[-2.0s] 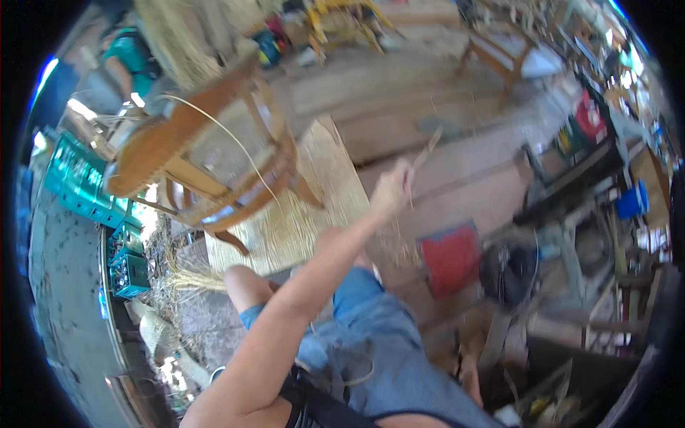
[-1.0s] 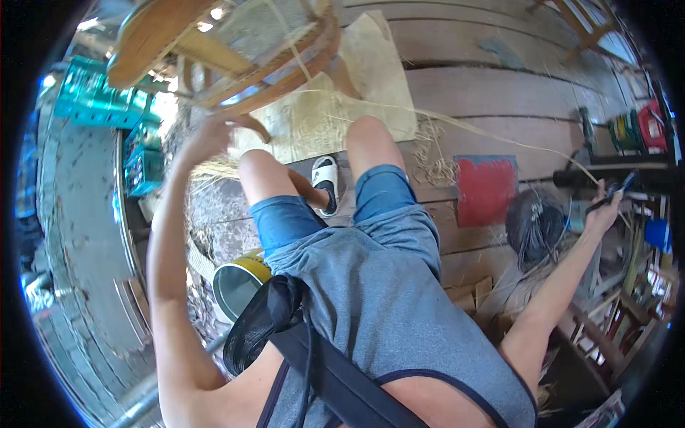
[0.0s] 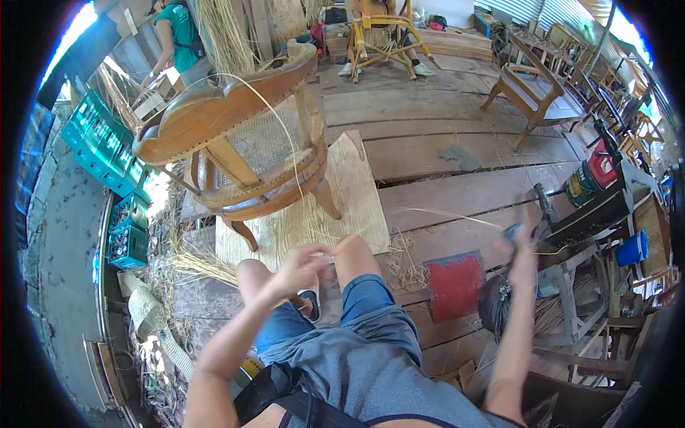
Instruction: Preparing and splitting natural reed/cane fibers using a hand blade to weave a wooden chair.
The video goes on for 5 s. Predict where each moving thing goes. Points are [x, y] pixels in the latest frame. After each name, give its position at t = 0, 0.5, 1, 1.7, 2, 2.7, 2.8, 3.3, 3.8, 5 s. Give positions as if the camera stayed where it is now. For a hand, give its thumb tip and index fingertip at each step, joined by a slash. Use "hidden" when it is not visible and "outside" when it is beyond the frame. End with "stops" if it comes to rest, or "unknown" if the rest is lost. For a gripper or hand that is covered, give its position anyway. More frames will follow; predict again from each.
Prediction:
black two-handled spokeshave: [515, 232] [528, 237] [576, 202] [404, 284] [400, 290] [395, 286] [396, 285] [436, 263] [403, 272] [439, 238]
long thin cane strip: [471, 219] [437, 268] [503, 214] [428, 265] [430, 276] [432, 275] [430, 275] [415, 289] [409, 281] [379, 293]
left hand: [327, 265]/[332, 258] [325, 294]/[328, 295] [298, 289]/[301, 287] [401, 283]/[395, 282] [401, 298]/[395, 291] [392, 300]/[389, 303] [388, 301]/[385, 305] [363, 312]/[360, 305] [382, 299]/[377, 300] [291, 337]/[288, 334]
right hand: [523, 229]/[511, 234] [534, 228]/[520, 232] [577, 195]/[567, 197] [419, 284]/[416, 290] [412, 289]/[411, 298] [406, 289]/[399, 297] [408, 286]/[399, 297] [446, 267]/[433, 275] [421, 272]/[409, 288] [447, 236]/[433, 247]

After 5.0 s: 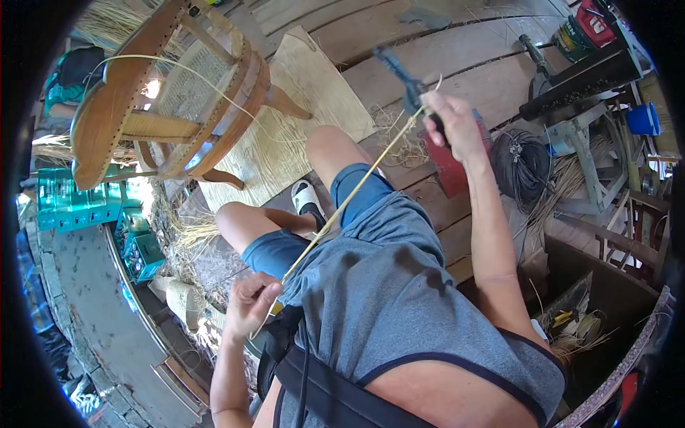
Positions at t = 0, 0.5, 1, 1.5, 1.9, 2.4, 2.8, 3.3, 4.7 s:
black two-handled spokeshave: [415, 97] [354, 159] [405, 101] [365, 142] [385, 136] [360, 156] [369, 161] [374, 154] [371, 155]
long thin cane strip: [359, 187] [369, 167] [357, 188] [375, 162] [371, 178] [338, 209] [364, 191] [368, 186] [380, 168]
left hand: [281, 275]/[278, 271] [358, 184]/[352, 189] [291, 286]/[288, 290] [373, 167]/[372, 175] [346, 212]/[344, 218] [352, 181]/[348, 183] [347, 216]/[343, 220] [350, 202]/[343, 193] [377, 173]/[376, 182]
right hand: [424, 93]/[412, 111] [372, 154]/[367, 171] [431, 91]/[419, 107] [385, 142]/[380, 154] [402, 129]/[393, 147] [377, 153]/[371, 165] [385, 155]/[379, 173] [393, 150]/[385, 163] [390, 150]/[384, 167]

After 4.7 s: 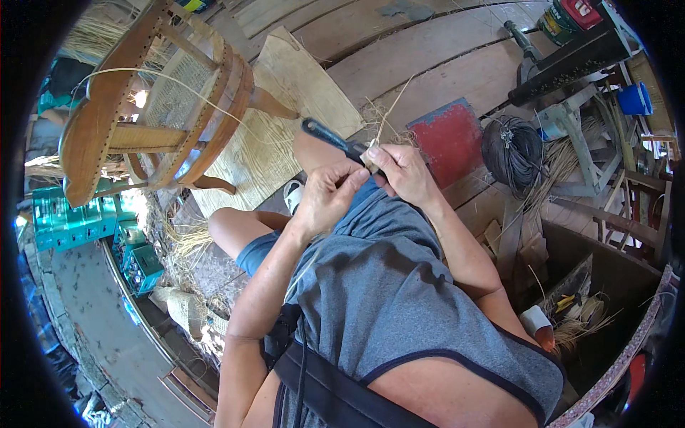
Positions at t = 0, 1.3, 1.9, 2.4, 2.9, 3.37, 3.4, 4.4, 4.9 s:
black two-handled spokeshave: [356, 154] [373, 134] [367, 132] [358, 146] [357, 112] [388, 57] [393, 51] outside outside
long thin cane strip: [366, 167] [365, 178] [378, 144] [368, 159] [341, 185] [338, 186] [338, 186] [139, 83] outside
left hand: [364, 172]/[363, 181] [348, 217]/[343, 219] [376, 152]/[369, 164] [365, 171]/[357, 183] [315, 251]/[314, 258] [287, 304]/[286, 308] [285, 306]/[284, 310] [44, 273]/[39, 264] unknown
right hand: [375, 148]/[370, 165] [398, 118]/[390, 138] [387, 132]/[383, 140] [378, 134]/[376, 154] [379, 101]/[374, 122] [400, 52]/[395, 70] [404, 46]/[399, 64] outside/[513, 9] outside

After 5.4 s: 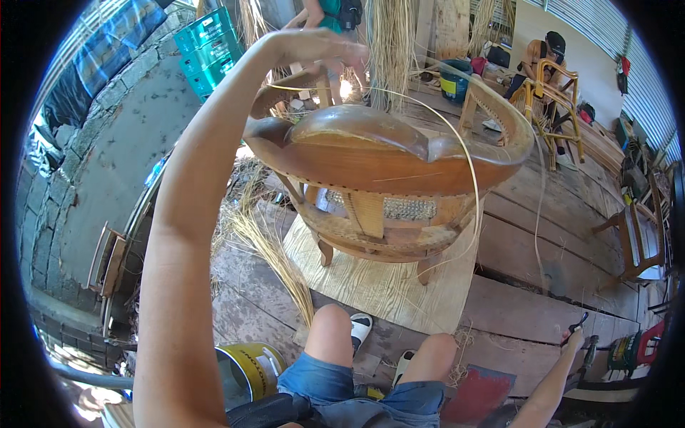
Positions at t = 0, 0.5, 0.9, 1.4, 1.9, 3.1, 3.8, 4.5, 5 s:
black two-handled spokeshave: [575, 328] [540, 365] [603, 412] hidden [600, 397] [557, 427] [484, 417] [449, 410] [440, 411]
long thin cane strip: [447, 124] [504, 304] [502, 403] [521, 369] [476, 332] [498, 406] [507, 366] [473, 399] [466, 389]
left hand: [358, 51]/[361, 48] [447, 315]/[464, 295] [420, 425]/[426, 421] [367, 360]/[365, 361] [410, 378]/[415, 376] [414, 411]/[409, 408] [469, 400]/[472, 399] [448, 419]/[449, 412] [423, 418]/[420, 421]
right hand: [580, 325]/[573, 326] [545, 369]/[529, 366] unknown

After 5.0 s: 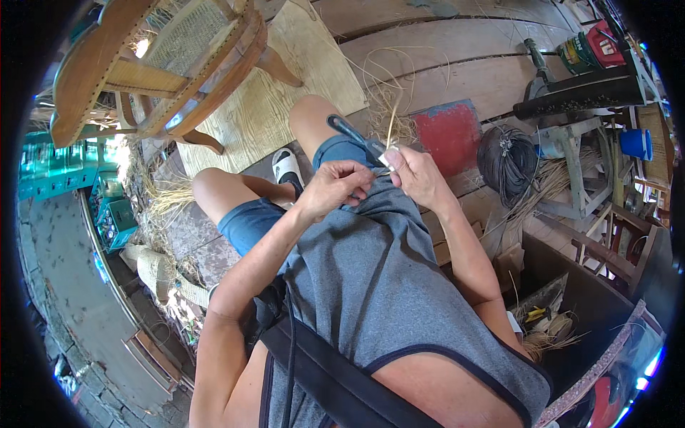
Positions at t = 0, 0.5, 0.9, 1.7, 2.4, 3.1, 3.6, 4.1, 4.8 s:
black two-handled spokeshave: [376, 152] [383, 126] [366, 140] [318, 164] [358, 94] [333, 136] [369, 88] [340, 108] [348, 122]
long thin cane strip: [393, 118] [398, 117] [400, 134] [356, 133] [328, 180] [342, 153] [333, 159] [345, 132] [342, 158]
left hand: [368, 173]/[372, 179] [374, 173]/[379, 177] [359, 174]/[354, 184] [330, 193]/[328, 197] [282, 277]/[282, 278] [338, 161]/[331, 169] [284, 229]/[282, 235] [327, 149]/[321, 153] [326, 182]/[322, 187]
right hand: [394, 147]/[395, 166] [400, 131]/[391, 148] [378, 147]/[379, 165] [341, 159]/[343, 180] [375, 88]/[366, 106] [353, 133]/[347, 150] [389, 84]/[381, 100] [362, 107]/[359, 125] [361, 122]/[356, 141]

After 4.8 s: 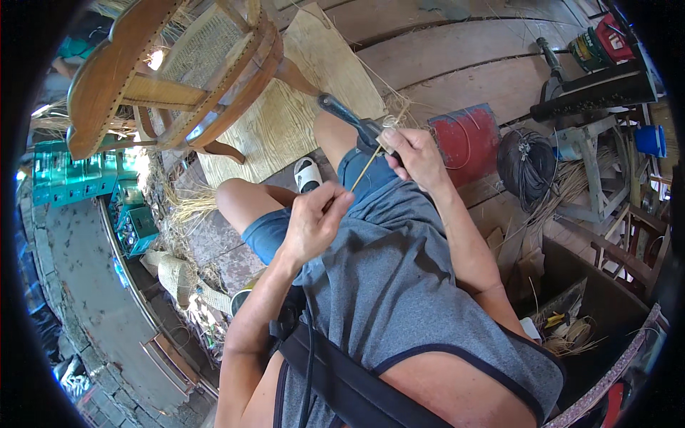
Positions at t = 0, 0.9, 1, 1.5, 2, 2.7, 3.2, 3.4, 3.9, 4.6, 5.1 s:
black two-handled spokeshave: [369, 135] [371, 136] [370, 143] [377, 134] [421, 75] [373, 131] [378, 133] [366, 135] [423, 79] [428, 129] [398, 146]
long thin cane strip: [365, 171] [378, 158] [376, 158] [372, 172] [363, 188] [381, 156] [380, 163] [369, 172] [395, 156] [445, 138] [441, 123]
left hand: [350, 195]/[345, 200] [377, 159]/[372, 175] [377, 162]/[368, 176] [355, 198]/[344, 210] [302, 274]/[299, 281] [381, 153]/[372, 171] [367, 184]/[355, 195] [355, 203]/[345, 216] [320, 267]/[315, 277] [421, 6]/outside [473, 65]/[454, 57]
right hand: [383, 134]/[378, 154] [391, 138]/[385, 152] [389, 148]/[382, 161] [396, 129]/[390, 149] [430, 83]/[422, 100] [393, 136]/[387, 152] [393, 133]/[386, 152] [389, 131]/[384, 151] [447, 79]/[433, 94] [442, 136]/[448, 148] [417, 147]/[404, 164]

